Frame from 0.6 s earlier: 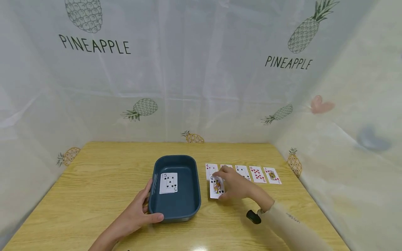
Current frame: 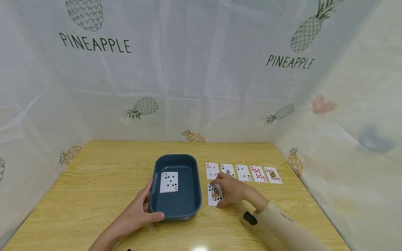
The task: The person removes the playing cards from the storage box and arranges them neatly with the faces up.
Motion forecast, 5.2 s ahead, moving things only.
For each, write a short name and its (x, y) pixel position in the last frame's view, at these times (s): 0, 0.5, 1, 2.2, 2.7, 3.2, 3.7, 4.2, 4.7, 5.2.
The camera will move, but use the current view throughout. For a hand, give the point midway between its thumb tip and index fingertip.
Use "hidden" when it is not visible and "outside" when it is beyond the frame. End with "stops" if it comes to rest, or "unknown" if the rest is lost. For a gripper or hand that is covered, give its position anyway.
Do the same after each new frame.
five of spades card: (169, 182) (169, 182) (169, 182) (169, 182) (169, 184) (168, 183) (170, 183) (171, 183) (182, 170) (231, 178)
right hand: (216, 199) (215, 198) (215, 189) (168, 180) (168, 185) (169, 184) (169, 185) (169, 184) (182, 173) (231, 182)

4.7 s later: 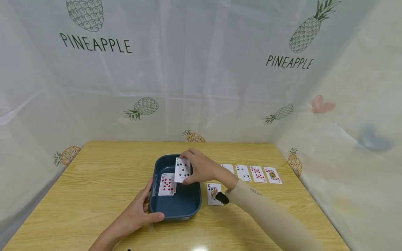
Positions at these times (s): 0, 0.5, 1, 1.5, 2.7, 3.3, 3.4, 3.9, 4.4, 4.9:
five of spades card: (182, 169) (231, 177) (236, 195) stops
nine of hearts card: (167, 184) (167, 184) (167, 184) (167, 184) (167, 184) (167, 184) (167, 184) (167, 185) (167, 184) (178, 174)
right hand: (182, 173) (230, 182) (236, 198) (234, 198) (188, 173) (167, 183) (166, 184) (166, 188) (167, 186) (177, 176)

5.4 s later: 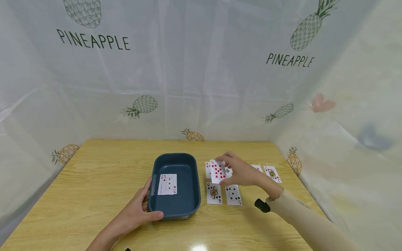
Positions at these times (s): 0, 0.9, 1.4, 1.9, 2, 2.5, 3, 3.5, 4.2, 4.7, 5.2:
nine of hearts card: (218, 171) (252, 192) stops
three of diamonds card: (168, 184) (168, 184) (168, 184) (168, 184) (168, 184) (168, 184) (168, 184) (167, 184) (172, 177) (219, 171) (268, 188)
right hand: (218, 174) (254, 195) (252, 197) (252, 197) (252, 196) (213, 175) (173, 181) (168, 185) (171, 180) (220, 174) (269, 190)

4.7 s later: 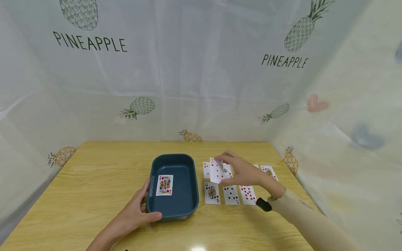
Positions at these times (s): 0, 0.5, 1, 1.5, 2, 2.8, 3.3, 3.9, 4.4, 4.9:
three of diamonds card: (217, 171) (265, 187) (264, 193) stops
right hand: (218, 174) (266, 189) (267, 197) (267, 198) (257, 185) (175, 177) (165, 184) (164, 188) (165, 188) (167, 183)

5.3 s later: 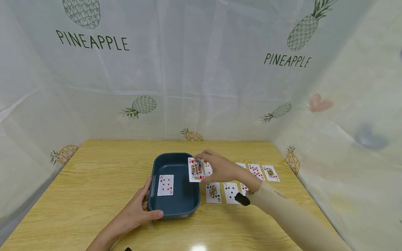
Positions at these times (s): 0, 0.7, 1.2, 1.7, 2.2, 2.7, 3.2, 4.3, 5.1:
king of hearts card: (196, 169) (273, 184) (281, 192) (281, 194) stops
right hand: (199, 173) (277, 187) (284, 196) (284, 198) (284, 196) (241, 170) (181, 174) (167, 188) (170, 181)

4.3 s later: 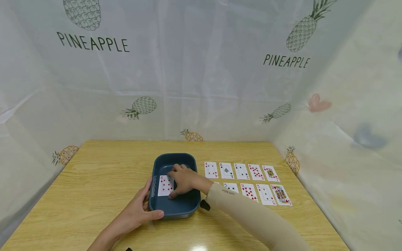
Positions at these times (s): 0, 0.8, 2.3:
six of diamonds card: (166, 185) (168, 179) (290, 187)
right hand: (167, 188) (170, 181) (294, 191)

